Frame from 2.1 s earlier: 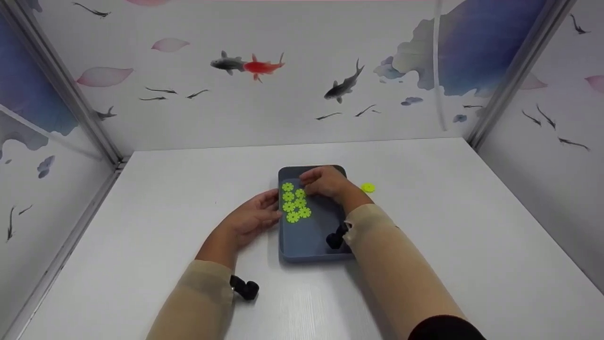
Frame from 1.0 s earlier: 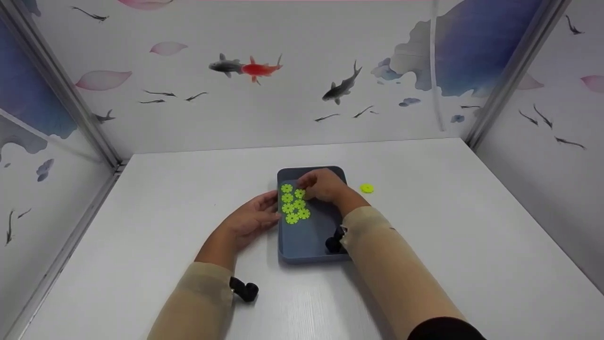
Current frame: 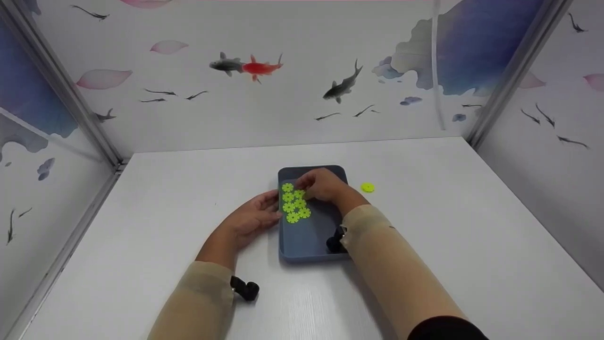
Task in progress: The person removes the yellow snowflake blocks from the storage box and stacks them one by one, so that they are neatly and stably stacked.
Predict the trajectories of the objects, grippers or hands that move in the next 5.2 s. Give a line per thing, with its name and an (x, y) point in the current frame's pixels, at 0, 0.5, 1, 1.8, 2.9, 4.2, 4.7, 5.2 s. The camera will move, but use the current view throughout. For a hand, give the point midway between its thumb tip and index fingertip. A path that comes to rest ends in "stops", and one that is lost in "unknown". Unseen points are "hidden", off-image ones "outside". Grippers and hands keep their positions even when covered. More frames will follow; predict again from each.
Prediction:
yellow snowflake block: (299, 195) (300, 194) (300, 195) (300, 190) (319, 166) (370, 182) (368, 187) (368, 187)
right hand: (305, 192) (305, 192) (304, 194) (304, 192) (326, 163) (379, 179) stops

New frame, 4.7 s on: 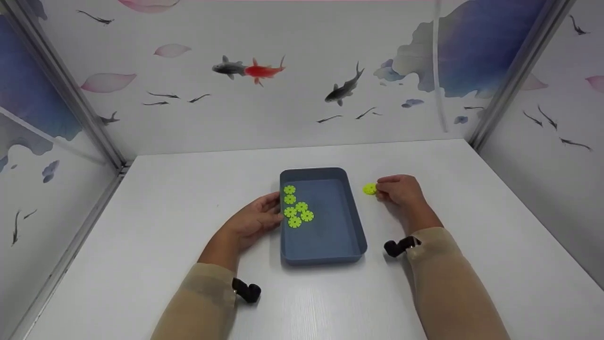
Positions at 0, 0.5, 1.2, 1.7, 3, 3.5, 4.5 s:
right hand: (381, 185) (381, 185) (375, 177) (354, 171) (302, 189) (305, 202) (306, 204)

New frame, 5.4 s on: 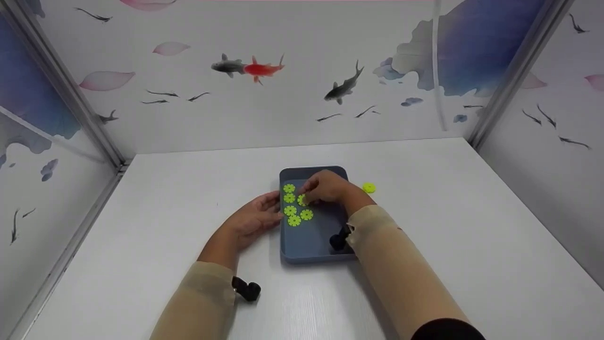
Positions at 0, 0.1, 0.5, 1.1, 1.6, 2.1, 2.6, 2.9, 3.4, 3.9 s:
yellow snowflake block: (303, 199) (302, 199) (300, 190) (311, 170) (349, 168) (367, 175) (372, 184) stops
right hand: (307, 199) (306, 197) (306, 186) (319, 166) (356, 164) (375, 171) (382, 181) stops

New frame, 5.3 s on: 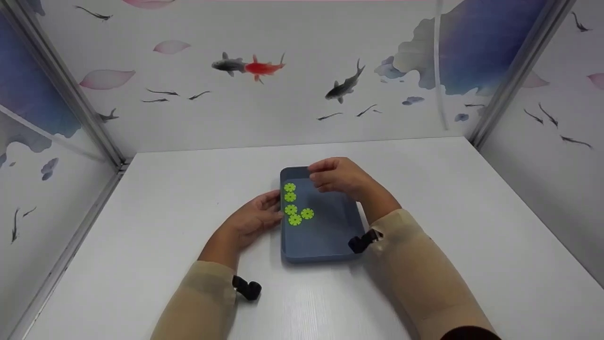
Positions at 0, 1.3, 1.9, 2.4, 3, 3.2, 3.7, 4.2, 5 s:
yellow snowflake block: (308, 213) (308, 213) (306, 214) (306, 212) (306, 210) (306, 209) (304, 205) (310, 180) (359, 168)
right hand: (314, 176) (310, 211) (311, 212) (311, 211) (312, 211) (311, 210) (308, 200) (316, 176) (366, 165)

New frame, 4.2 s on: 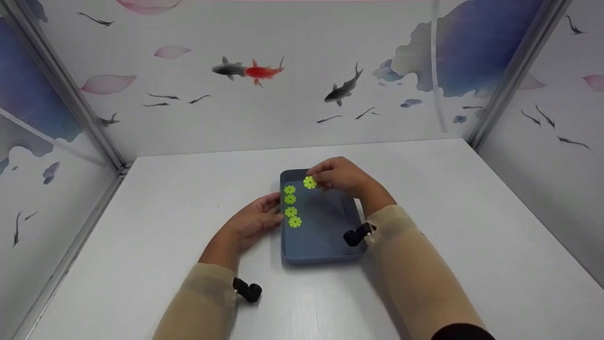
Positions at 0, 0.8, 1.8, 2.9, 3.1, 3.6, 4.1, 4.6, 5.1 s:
yellow snowflake block: (310, 182) (358, 170) (371, 185) stops
right hand: (315, 178) (365, 167) (381, 183) (383, 181) (383, 176) (364, 170) (344, 171) (322, 173) (304, 166)

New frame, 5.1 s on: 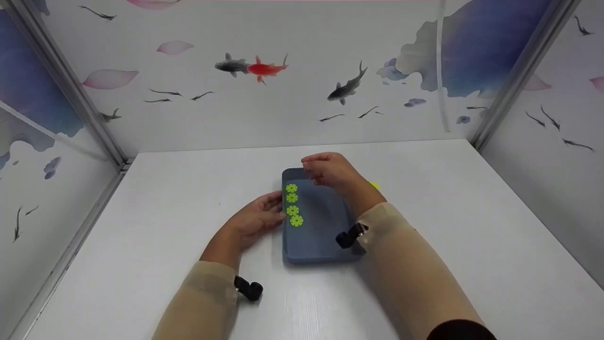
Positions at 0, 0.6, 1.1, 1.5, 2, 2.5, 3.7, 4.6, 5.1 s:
yellow snowflake block: (292, 188) (292, 188) (292, 188) (291, 188) (293, 187) (294, 186) (299, 163) (355, 160) (375, 167)
right hand: (307, 165) (298, 175) (298, 181) (297, 185) (299, 186) (300, 186) (308, 162) (364, 156) (384, 165)

